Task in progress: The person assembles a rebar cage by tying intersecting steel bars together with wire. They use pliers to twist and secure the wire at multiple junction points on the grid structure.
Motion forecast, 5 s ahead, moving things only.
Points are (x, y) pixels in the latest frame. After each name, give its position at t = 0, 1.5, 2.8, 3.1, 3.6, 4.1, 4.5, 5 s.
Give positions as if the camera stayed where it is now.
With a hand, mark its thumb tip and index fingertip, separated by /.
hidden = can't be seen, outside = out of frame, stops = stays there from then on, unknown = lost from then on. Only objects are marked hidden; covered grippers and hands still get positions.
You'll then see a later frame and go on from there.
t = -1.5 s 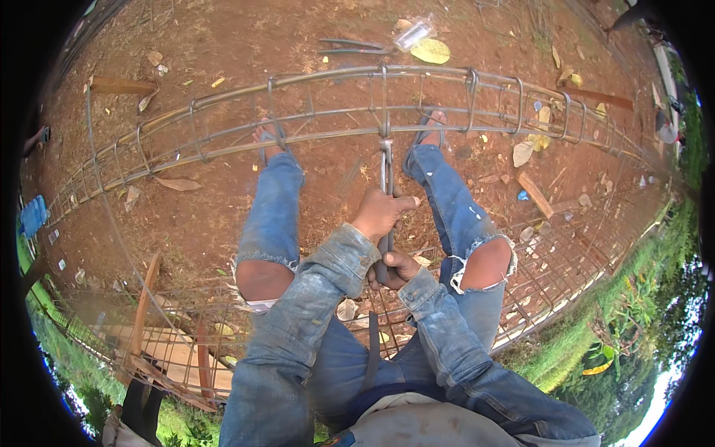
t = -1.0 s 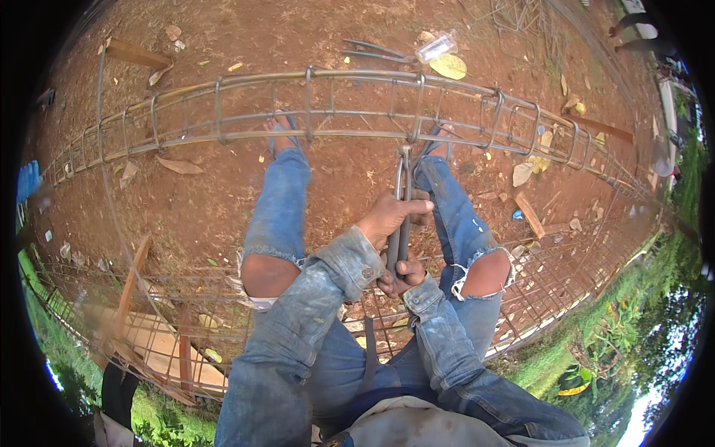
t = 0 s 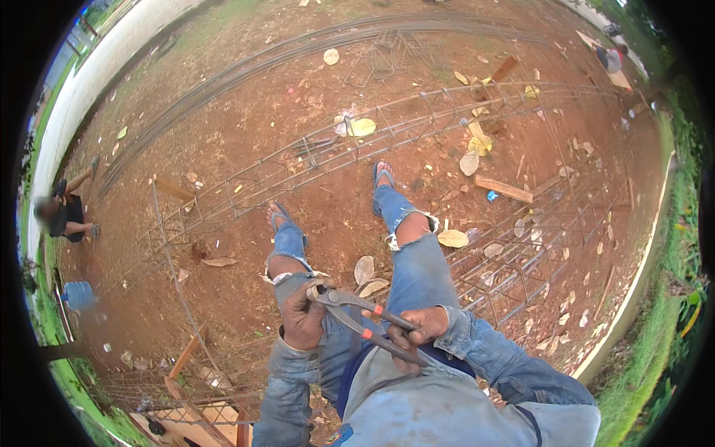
metal pliers with orange-marked handles: (363, 317) (385, 160) (533, 272) (534, 269) (539, 277) stops
thin steel tie wire: hidden (299, 308) (310, 303) (310, 302) (353, 316) (338, 322) (364, 326) (339, 321)
left hand: (319, 294)/(324, 280) (291, 300)/(291, 293) (299, 291)/(301, 285) (306, 291)/(309, 285) (355, 315)/(356, 305) (322, 315)/(326, 308) (359, 339)/(362, 332) (313, 314)/(313, 301)
right hand: (418, 341)/(406, 350) (385, 180)/(391, 177) (530, 289)/(544, 275) (533, 284)/(547, 273) (352, 342)/(341, 304) (415, 291)/(400, 285) (377, 342)/(357, 312) (362, 328)/(357, 319)

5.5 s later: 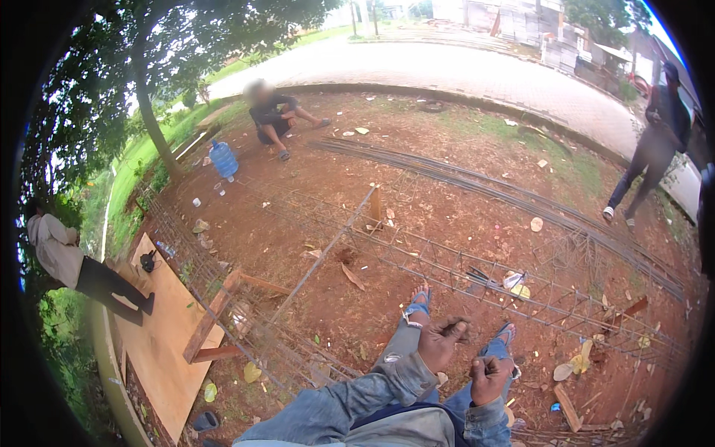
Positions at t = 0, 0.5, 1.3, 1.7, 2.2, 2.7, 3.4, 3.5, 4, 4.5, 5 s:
thin steel tie wire: (466, 339) (462, 335) (462, 348) (461, 346) (460, 353) (462, 355) (455, 355) stops
left hand: (463, 326)/(468, 319) (463, 318)/(468, 317) (460, 326)/(459, 329) (461, 325)/(456, 332) (464, 347)/(462, 349) (458, 344)/(455, 347) (453, 343)/(449, 347) (454, 345)/(450, 348) (453, 344)/(453, 347) (457, 342)/(460, 344) (455, 339)/(460, 342)
right hand: (477, 360)/(474, 368) (469, 363)/(466, 372) (463, 365)/(453, 366) (464, 361)/(459, 352) (447, 366)/(458, 342) (454, 366)/(473, 343) (446, 374)/(445, 370) (448, 374)/(445, 371) (454, 377)/(451, 374) (459, 377)/(458, 379) (459, 376)/(458, 379)

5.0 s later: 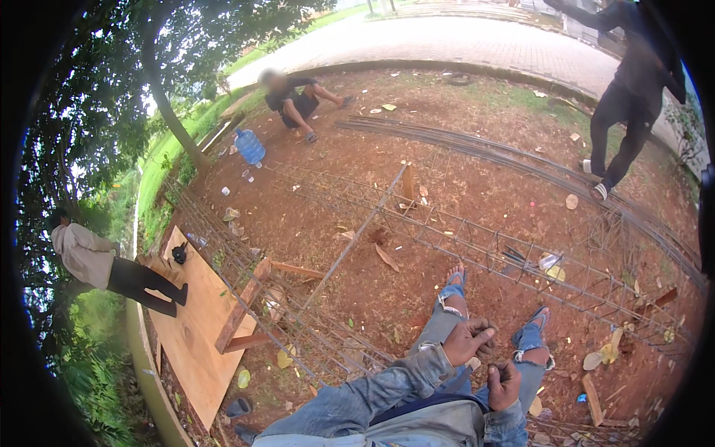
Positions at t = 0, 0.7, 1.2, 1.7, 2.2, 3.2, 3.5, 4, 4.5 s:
thin steel tie wire: (489, 348) (487, 349) (482, 346) (536, 322) (540, 295) (542, 288) (542, 286) stops
left hand: (491, 330)/(496, 332) (491, 333)/(494, 335) (486, 325)/(487, 327) (513, 315)/(512, 310) (537, 273)/(537, 272) (537, 292)/(537, 284) (537, 287)/(533, 282) (539, 283)/(537, 284) (544, 275)/(543, 275)
right hand: (493, 369)/(491, 372) (492, 372)/(488, 374) (485, 367)/(481, 362) (537, 321)/(536, 322) (541, 301)/(541, 299) (543, 292)/(542, 287) stops

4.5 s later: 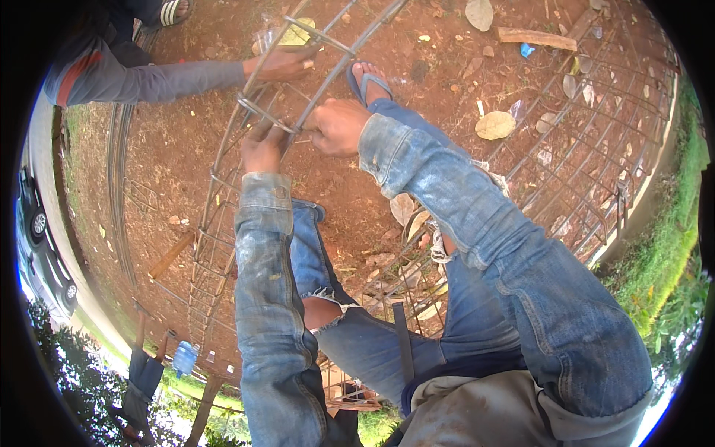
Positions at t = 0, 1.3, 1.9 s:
left hand: (281, 122)/(281, 116) (285, 139)/(286, 132) (281, 135)/(279, 130)
right hand: (319, 136)/(314, 132) (309, 110)/(307, 103) (320, 155)/(309, 147)

